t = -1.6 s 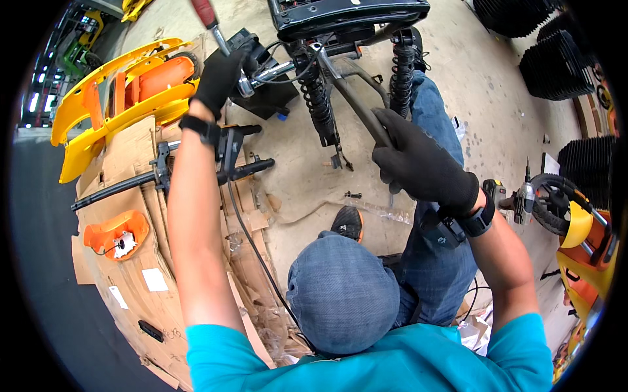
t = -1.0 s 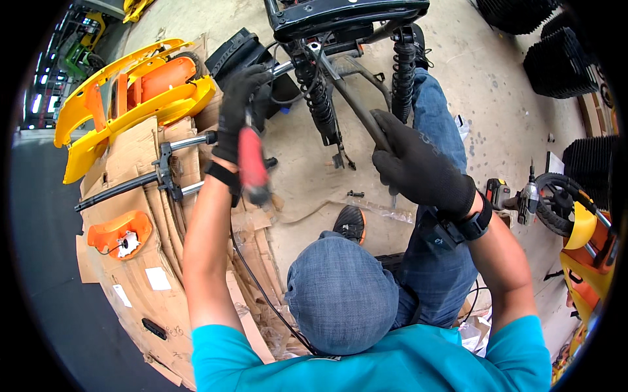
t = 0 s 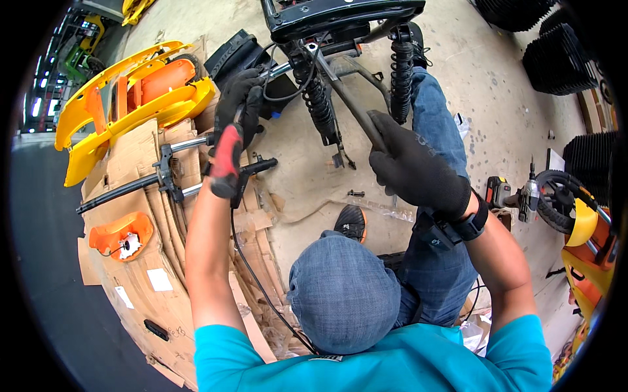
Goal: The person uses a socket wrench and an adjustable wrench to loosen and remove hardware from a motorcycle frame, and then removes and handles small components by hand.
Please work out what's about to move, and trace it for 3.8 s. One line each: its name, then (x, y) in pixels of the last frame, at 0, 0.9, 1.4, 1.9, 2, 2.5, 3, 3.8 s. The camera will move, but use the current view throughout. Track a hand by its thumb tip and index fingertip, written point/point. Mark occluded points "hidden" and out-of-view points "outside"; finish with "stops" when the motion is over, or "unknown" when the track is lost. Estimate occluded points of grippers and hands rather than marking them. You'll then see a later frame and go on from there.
red-handled ratchet socket wrench: (237, 120) (187, 84) (280, 196) (309, 201) (305, 201) stops
large adjustable wrench: (351, 102) (364, 112) (368, 167) (373, 174) stops
left hand: (257, 86)/(259, 77) (215, 82)/(230, 91) (293, 204)/(293, 214) (311, 216)/(305, 219) (306, 207)/(300, 210) (292, 69)/(291, 60) (293, 65)/(296, 70) (295, 74)/(292, 66)
right hand: (375, 159)/(375, 123) (388, 168)/(387, 136) (377, 192)/(382, 170) (386, 188)/(388, 187) (375, 156)/(377, 158) (328, 64)/(318, 54) (321, 62)/(320, 63) (327, 66)/(325, 65)

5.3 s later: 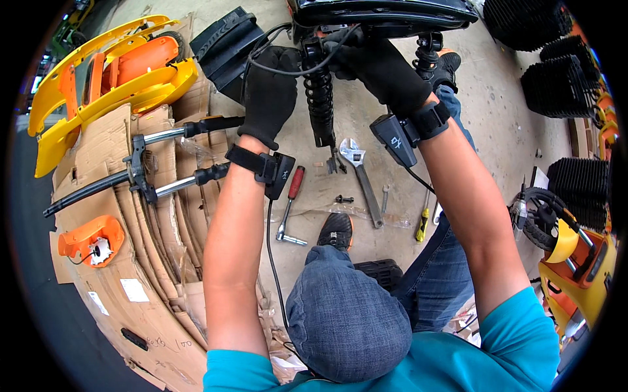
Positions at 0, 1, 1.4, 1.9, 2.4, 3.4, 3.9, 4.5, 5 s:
dark mounting bolt with nut: hidden hidden hidden hidden hidden hidden hidden (324, 164) (333, 188)
left hand: (297, 63)/(294, 54) (300, 65)/(299, 54) (299, 65)/(299, 54) (296, 64)/(297, 54) (298, 64)/(297, 56) (299, 64)/(298, 51) (287, 64)/(287, 53) (314, 170)/(317, 164) (327, 194)/(330, 187)
right hand: (333, 55)/(325, 47) (334, 57)/(327, 43) (331, 54)/(323, 43) (333, 51)/(326, 40) (334, 51)/(328, 49) (345, 59)/(337, 45) (334, 67)/(325, 53) (341, 170)/(335, 157) (348, 193)/(341, 179)

